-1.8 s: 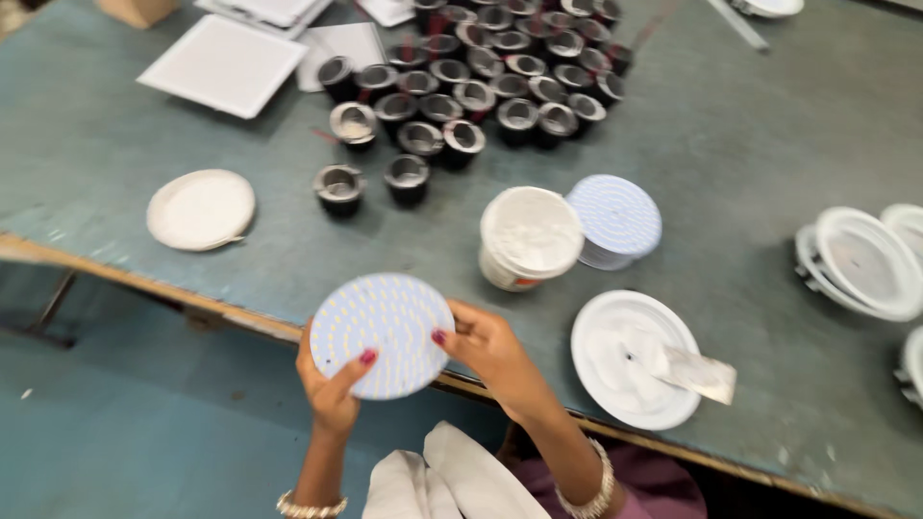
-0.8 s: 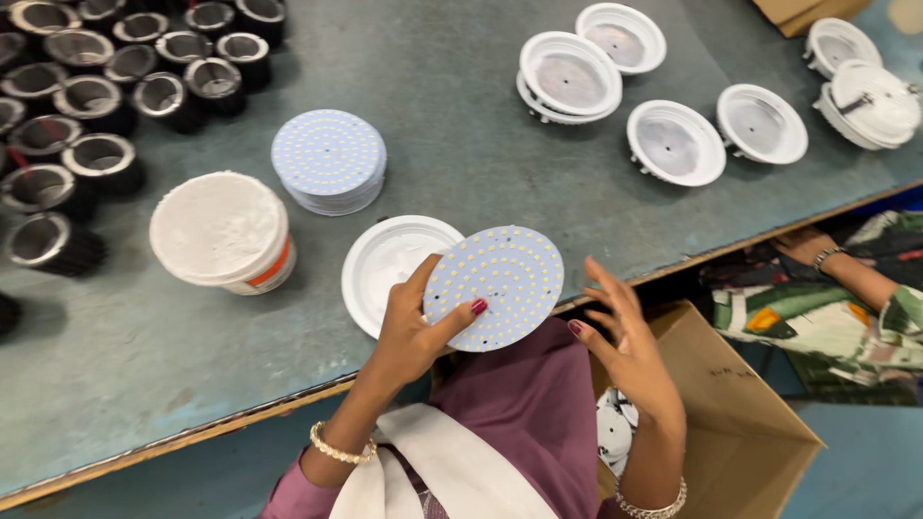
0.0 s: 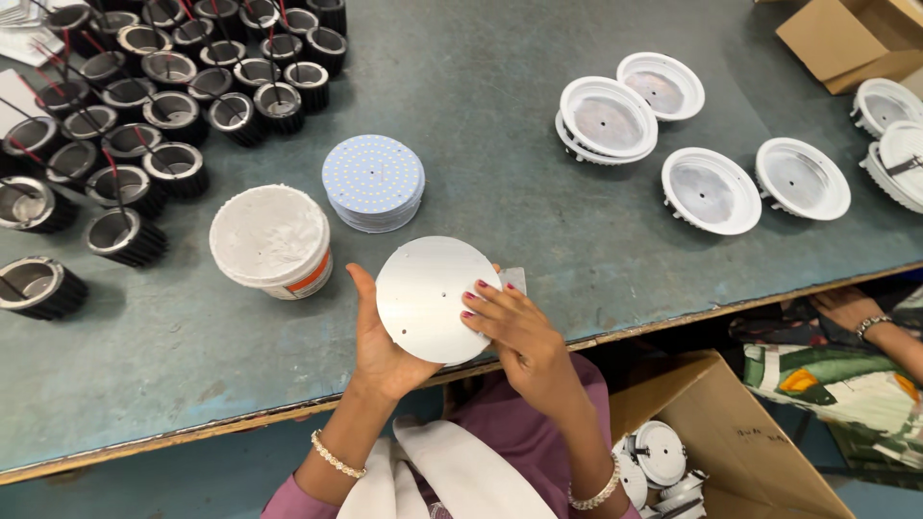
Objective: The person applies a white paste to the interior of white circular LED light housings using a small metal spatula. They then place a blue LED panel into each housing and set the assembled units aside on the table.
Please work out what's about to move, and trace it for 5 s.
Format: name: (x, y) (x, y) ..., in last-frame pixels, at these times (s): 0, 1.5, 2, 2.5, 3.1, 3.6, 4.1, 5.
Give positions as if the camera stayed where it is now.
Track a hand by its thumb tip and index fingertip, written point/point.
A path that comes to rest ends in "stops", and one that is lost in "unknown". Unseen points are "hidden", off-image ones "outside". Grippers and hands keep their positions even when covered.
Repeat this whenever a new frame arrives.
round blue LED panel: (438, 298) (415, 285) (431, 291) (456, 301) (479, 299) (483, 300) (472, 301) (472, 283)
small metal spatula: (513, 280) (418, 267) (477, 245) (476, 269) (516, 278) (534, 291) (511, 283) (480, 336)
left hand: (345, 267)/(451, 255) (365, 274)/(420, 236) (392, 276)/(439, 244) (438, 288)/(463, 251) (479, 342)/(480, 254) (493, 330)/(487, 254) (444, 277)/(477, 253) (431, 247)/(488, 257)
right hand: (498, 330)/(470, 317) (446, 325)/(420, 286) (496, 266)/(485, 238) (478, 304)/(470, 276) (503, 279)/(498, 270) (516, 295)/(519, 277) (497, 280)/(498, 257) (472, 333)/(471, 312)

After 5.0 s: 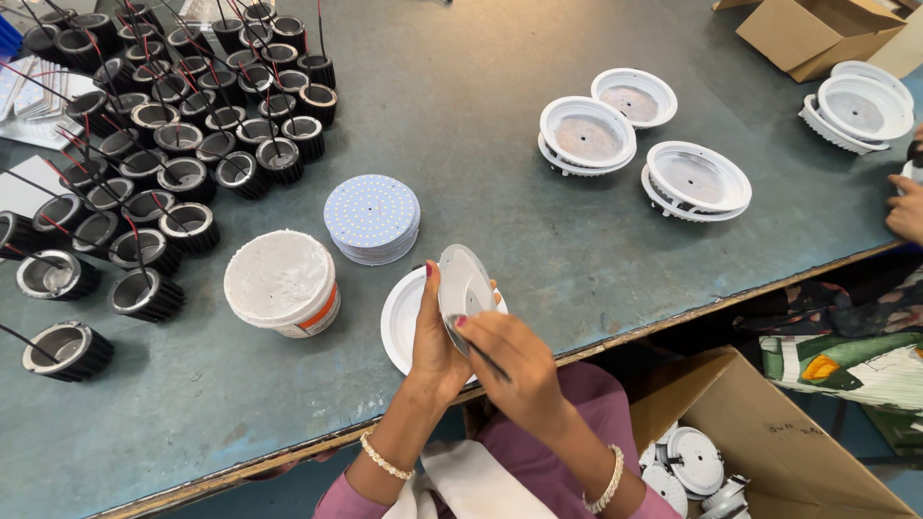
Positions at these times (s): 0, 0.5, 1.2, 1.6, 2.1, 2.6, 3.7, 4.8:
round blue LED panel: (466, 297) (466, 300) (462, 290) (462, 277) (461, 286) (474, 268) (501, 316) (482, 301)
small metal spatula: (479, 346) (486, 300) (506, 315) (500, 343) (514, 301) (527, 320) (532, 296) (520, 319)
left hand: (424, 267)/(479, 272) (413, 267)/(470, 264) (434, 283)/(446, 241) (473, 297)/(442, 241) (430, 290)/(445, 239) (491, 309)/(458, 236) (473, 284)/(513, 278) (432, 272)/(488, 259)
right hand: (470, 342)/(465, 322) (506, 300)/(492, 276) (503, 318)/(494, 296) (502, 355)/(488, 323) (508, 305)/(499, 282) (517, 325)/(509, 310) (521, 292)/(517, 268) (526, 330)/(516, 310)

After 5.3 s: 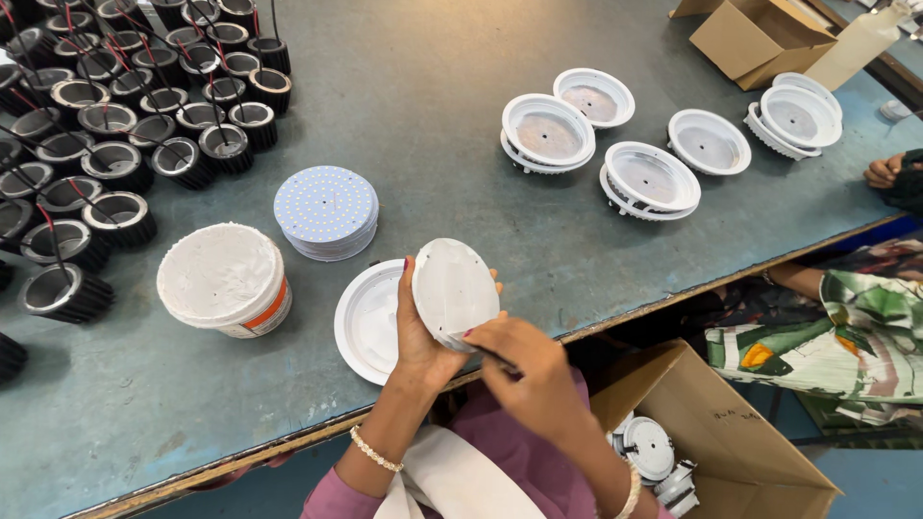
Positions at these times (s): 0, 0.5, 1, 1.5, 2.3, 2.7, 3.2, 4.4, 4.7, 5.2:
round blue LED panel: (456, 293) (448, 292) (456, 295) (450, 289) (417, 306) (401, 316) (416, 272) (555, 9) (555, 9) hidden
small metal spatula: (489, 355) (490, 325) (492, 290) (499, 311) (579, 259) (583, 259) (578, 261) (587, 265) (579, 260) (481, 123)
white round light housing: (389, 321) (389, 321) (389, 321) (389, 321) (389, 321) (389, 321) (419, 269) (555, 12) (555, 12) hidden
white round light housing: (548, 131) (548, 131) (548, 131) (548, 131) (548, 131) (548, 131) (548, 131) (549, 136) (553, 126) (431, 283)
left hand: (399, 261)/(466, 252) (396, 263)/(454, 250) (415, 275)/(469, 256) (398, 273)/(447, 250) (444, 328)/(424, 274) (387, 324)/(357, 281) (393, 299)/(385, 288) (525, 115)/(518, 102) (546, 97)/(531, 88) (403, 243)/(390, 250)
right hand: (490, 352)/(476, 332) (496, 330)/(482, 307) (493, 296)/(486, 274) (501, 307)/(486, 280) (576, 263)/(576, 245) (579, 262)/(582, 245) (573, 262)/(573, 248) (584, 270)/(581, 253) (579, 266)/(576, 253) (489, 140)/(488, 114)

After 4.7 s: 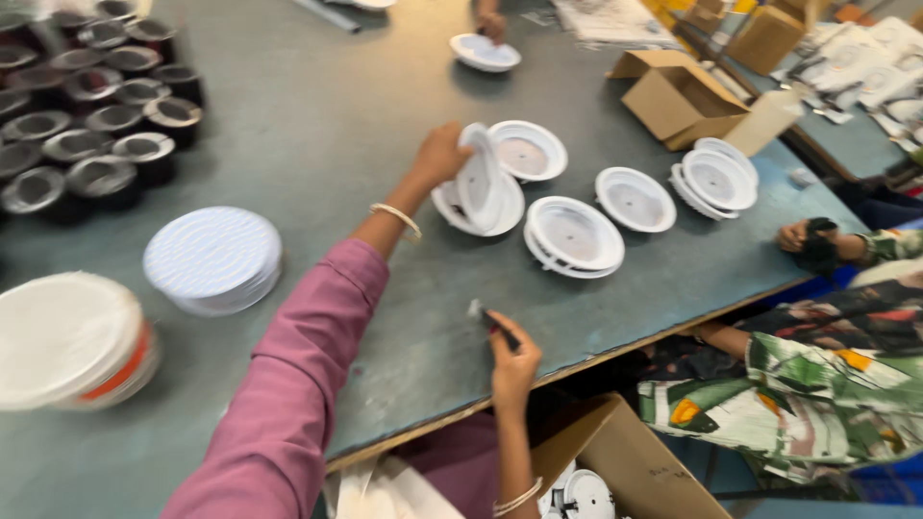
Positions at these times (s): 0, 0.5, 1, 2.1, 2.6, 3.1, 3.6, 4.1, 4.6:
small metal spatula: (493, 324) (363, 188) outside hidden (28, 370) (39, 367) (46, 328) (248, 310) (298, 379)
white round light housing: (477, 179) (310, 355) (266, 407) (266, 407) (266, 407) (266, 407) (266, 407) (266, 407) (281, 407)
white paste tub with orange label: (72, 343) (72, 343) (72, 343) (111, 354) (105, 351) (102, 348) (85, 341) (61, 346) (61, 346)
left hand: (475, 147)/(460, 136) (289, 302)/(275, 308) (104, 421)/outside (108, 409)/outside (107, 408)/outside (107, 406)/outside (92, 397)/outside (87, 426)/(21, 406) (238, 375)/(231, 398)
right hand: (492, 331)/(491, 316) (372, 208)/(371, 180) outside (138, 376)/(121, 383) (48, 373)/(3, 367) (40, 358)/(20, 331) (35, 328)/(58, 302) (266, 323)/(262, 296) (333, 416)/(294, 385)

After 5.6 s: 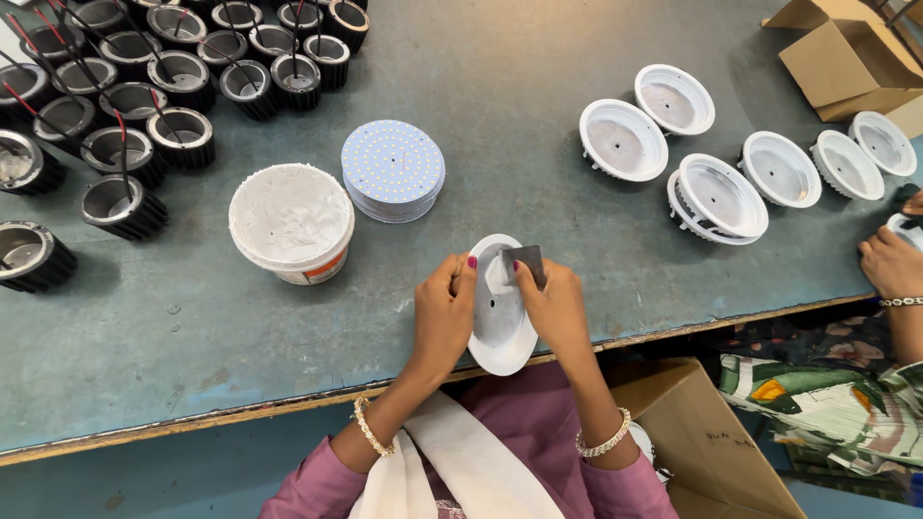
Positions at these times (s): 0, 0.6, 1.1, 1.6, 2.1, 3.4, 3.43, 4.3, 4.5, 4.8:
small metal spatula: (522, 267) (490, 300) (537, 298) (527, 341) (532, 284) (537, 284) (538, 281) (504, 333) (494, 347) (524, 295)
left hand: (470, 260)/(464, 289) (477, 247)/(464, 276) (478, 244)/(463, 274) (480, 256)/(482, 263) (480, 270)/(486, 256) (481, 283)/(483, 259) (481, 284)/(484, 259) (477, 268)/(483, 262) (474, 263)/(482, 257) (478, 262)/(480, 278)
right hand: (518, 264)/(523, 273) (508, 333)/(482, 310) (555, 312)/(533, 289) (524, 347)/(517, 323) (533, 299)/(527, 278) (528, 284)/(535, 287) (527, 282)/(534, 286) (500, 305)/(493, 281) (497, 354)/(482, 326) (529, 305)/(514, 284)

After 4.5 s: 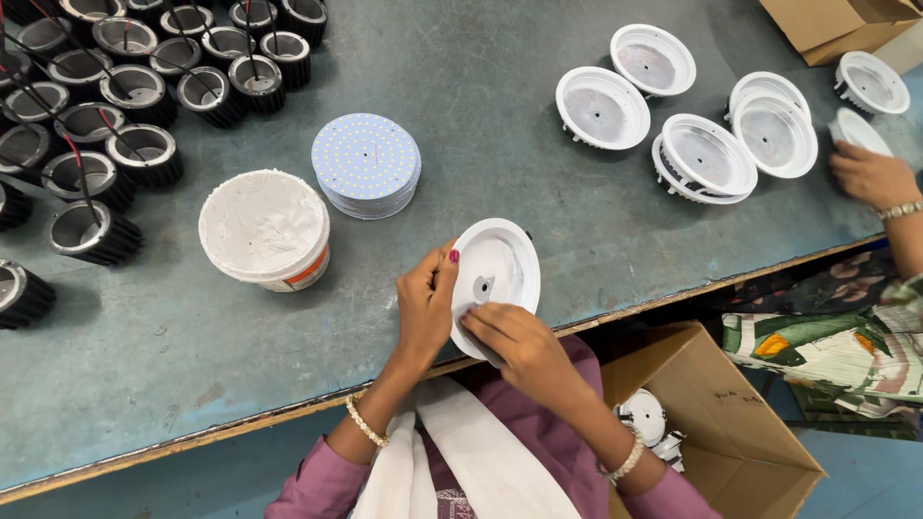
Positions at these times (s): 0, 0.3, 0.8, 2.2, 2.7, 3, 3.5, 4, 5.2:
small metal spatula: (480, 336) (507, 281) (526, 304) (522, 280) (519, 332) (495, 322) (489, 306) (478, 310) (552, 265)
white round light housing: (492, 288) (493, 289) (496, 289) (499, 289) (500, 293) (497, 291) (488, 279) (489, 279) (479, 269)
left hand: (453, 253)/(462, 246) (456, 252)/(461, 267) (458, 250)/(451, 281) (464, 257)/(470, 267) (465, 263)/(473, 247) (460, 264)/(467, 250) (450, 236)/(435, 267) (450, 235)/(433, 266) (444, 178)/(385, 150)
right hand: (485, 343)/(465, 316) (513, 290)/(496, 270) (528, 306)/(510, 287) (528, 297)/(520, 275) (515, 338)/(511, 317) (491, 331)/(483, 313) (517, 325)/(493, 305) (509, 340)/(476, 315) (544, 268)/(538, 258)

